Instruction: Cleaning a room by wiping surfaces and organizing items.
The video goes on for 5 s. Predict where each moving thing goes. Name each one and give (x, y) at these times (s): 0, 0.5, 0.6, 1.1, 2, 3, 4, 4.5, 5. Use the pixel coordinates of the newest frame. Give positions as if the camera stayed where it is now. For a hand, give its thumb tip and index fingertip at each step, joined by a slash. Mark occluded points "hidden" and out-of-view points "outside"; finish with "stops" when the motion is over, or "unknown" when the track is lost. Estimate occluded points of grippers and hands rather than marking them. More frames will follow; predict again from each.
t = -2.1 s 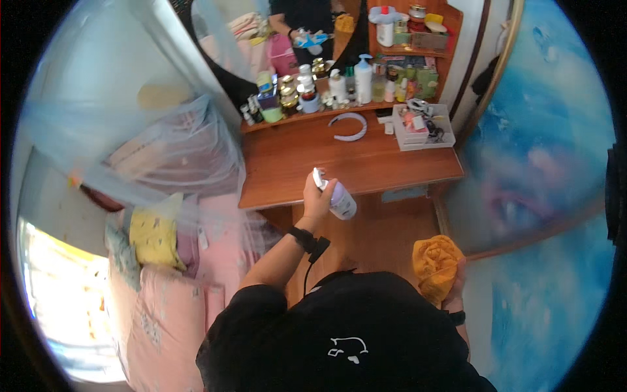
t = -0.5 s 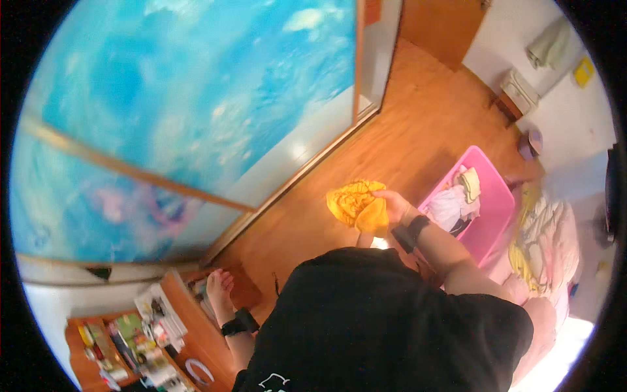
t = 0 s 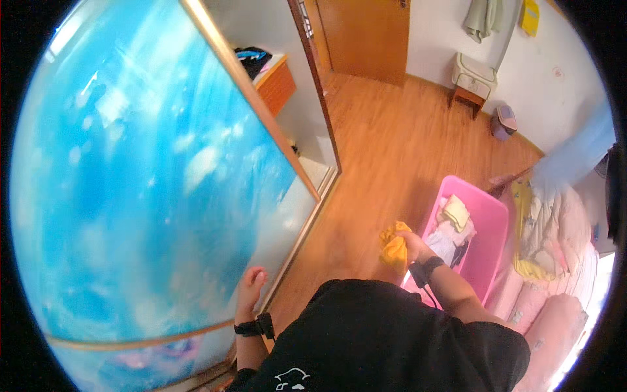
yellow cleaning cloth: (394, 245) (435, 248) (440, 218) (446, 137) (330, 38) (297, 44) (284, 34) (244, 23) (232, 38)
black plastic bag: hidden hidden hidden (229, 15) (229, 15) (219, 17) (238, 30) outside (349, 14)
small clear plastic cup: hidden hidden hidden hidden (231, 25) (231, 25) (276, 6) outside (336, 20)
left hand: (261, 273)/(263, 269) (314, 139)/(316, 135) (332, 121)/(333, 118) (352, 66)/(349, 65) outside (211, 6)/(204, 11) (234, 24)/(225, 27) outside (351, 15)/(346, 15)
right hand: (395, 231)/(386, 232) (433, 237)/(439, 236) (432, 233)/(436, 235) (440, 131)/(440, 134) (324, 31)/(324, 33) (294, 39)/(291, 42) (280, 29)/(275, 33) (251, 21)/(243, 23) (234, 40)/(229, 45)

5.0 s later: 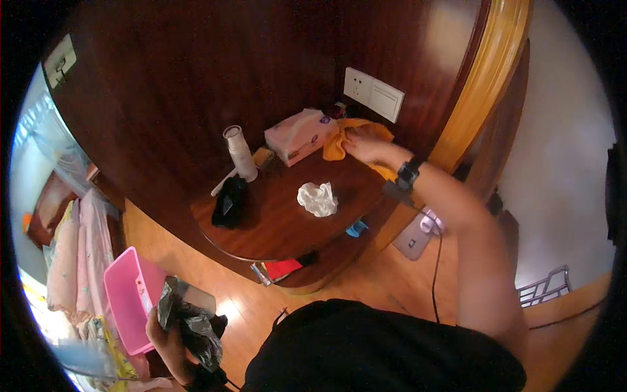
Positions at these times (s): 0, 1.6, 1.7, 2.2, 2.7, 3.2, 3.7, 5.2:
yellow cleaning cloth: (361, 142) (382, 157) (373, 155) stops
black plastic bag: (193, 326) (188, 308) (188, 310) (178, 321) (175, 331) (170, 327) (170, 331) (166, 339)
small clear plastic cup: (199, 299) (194, 279) (192, 284) (182, 298) (175, 307) (171, 301) (170, 308) (167, 315)
pink tissue pack: (300, 135) (300, 135) (300, 135) (300, 135) (300, 135) (300, 135) (306, 151) (300, 157)
left hand: (173, 315)/(168, 302) (166, 298)/(159, 287) (169, 304)/(162, 292) (162, 317)/(157, 306) (159, 328)/(150, 314) (154, 326)/(144, 313) (154, 327)/(148, 316) (151, 335)/(142, 320)
right hand: (343, 143)/(349, 139) (369, 135)/(360, 120) (359, 126)/(348, 103) (346, 132)/(352, 121) (348, 118)/(359, 110) (301, 124)/(301, 115) (284, 146)/(279, 137) (270, 162)/(262, 154)

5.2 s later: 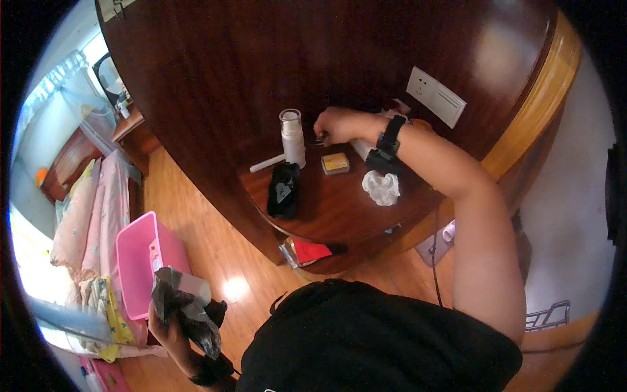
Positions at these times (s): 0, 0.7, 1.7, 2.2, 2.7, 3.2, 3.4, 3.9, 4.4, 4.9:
black plastic bag: (190, 314) (225, 312) (138, 333) (113, 280) (103, 241) (106, 167) (122, 146) (132, 123) (120, 126) (134, 113)
small clear plastic cup: (195, 288) (237, 286) hidden hidden (99, 220) hidden hidden hidden hidden hidden
long black cable tie: hidden (371, 135) (148, 295) (108, 196) (108, 136) (111, 120) (111, 112) (111, 96) (122, 93) (129, 91)
small metal tool and hair ties: (318, 140) (399, 131) (160, 254) (131, 173) (128, 141) (131, 135) (132, 139) (151, 122) (165, 111) (176, 96)
left hand: (173, 308)/(165, 291) (202, 309)/(196, 294) (129, 332)/(125, 326) (106, 282)/(103, 276) (97, 241)/(94, 233) (105, 165)/(106, 161) (119, 145)/(121, 136) (127, 123)/(128, 120) (119, 123)/(118, 124) (130, 113)/(128, 114)
right hand: (327, 144)/(319, 135) (395, 144)/(388, 142) (156, 249)/(167, 262) (131, 166)/(135, 177) (124, 143)/(128, 147) (127, 139)/(132, 138) (132, 140)/(134, 139) (139, 121)/(139, 121) (165, 112)/(168, 111) (173, 98)/(174, 99)

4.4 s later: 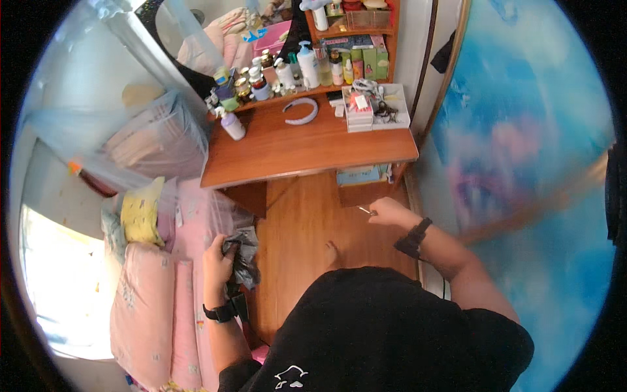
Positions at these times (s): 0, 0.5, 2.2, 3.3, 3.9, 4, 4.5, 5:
black plastic bag: (242, 259) (262, 147) (264, 167) (261, 174) stops
long black cable tie: (248, 213) (256, 121) stops
small metal tool and hair ties: (366, 211) (381, 151) hidden (369, 132) (366, 132) hidden hidden hidden
small clear organizer drawer: hidden (362, 129) (364, 141) stops
left hand: (235, 244)/(231, 240) (251, 144)/(242, 140) (255, 165)/(254, 155) (250, 174)/(249, 162) stops
right hand: (370, 221)/(375, 215) (374, 153)/(374, 156) (368, 148)/(371, 147) (370, 138)/(371, 129) (368, 134)/(369, 132) (369, 133)/(372, 133) (369, 132)/(374, 132) (368, 148)/(371, 148)

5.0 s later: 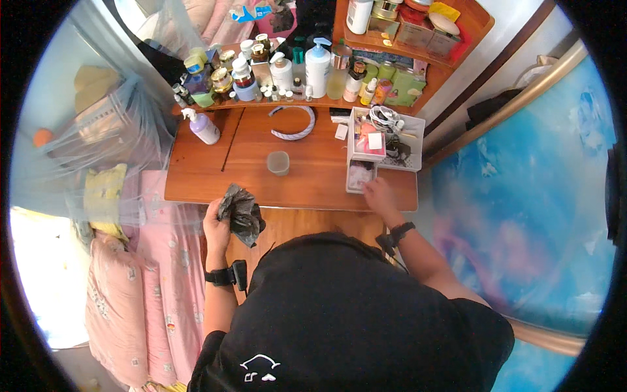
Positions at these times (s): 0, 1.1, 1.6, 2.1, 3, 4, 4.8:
black plastic bag: (242, 215) (258, 199) (306, 171) (284, 161) (344, 156) (398, 147) hidden
small clear organizer drawer: (361, 178) (365, 161) (365, 161) (365, 161) (365, 161) (365, 161) hidden
left hand: (228, 212)/(227, 201) (245, 196)/(244, 178) (289, 180)/(289, 148) (285, 163)/(289, 163) (335, 168)/(336, 177) (270, 199)/(272, 191) (248, 336)/(243, 325)
right hand: (364, 189)/(367, 188) (331, 185)/(327, 167) (309, 163)/(299, 148) (302, 175)/(295, 157) (353, 166)/(348, 148) (411, 151)/(410, 147) (285, 166)/(271, 154)

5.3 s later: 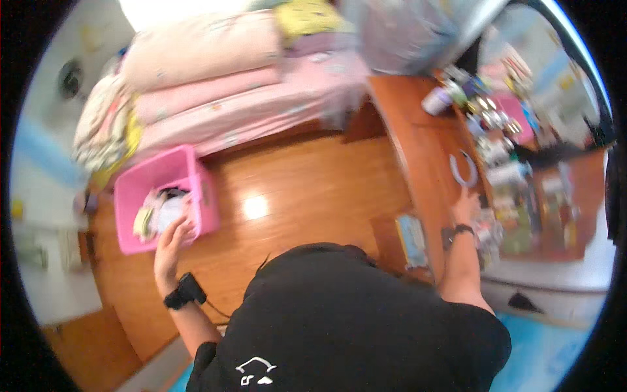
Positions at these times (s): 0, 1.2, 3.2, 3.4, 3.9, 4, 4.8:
left hand: (183, 222)/(188, 213) (152, 325)/(151, 321) (104, 378)/(111, 384) (105, 378)/(112, 384) (102, 373)/(108, 378) (99, 374)/(107, 380) (88, 374)/(94, 381)
right hand: (457, 206)/(466, 190) (144, 207)/(146, 206) outside unknown

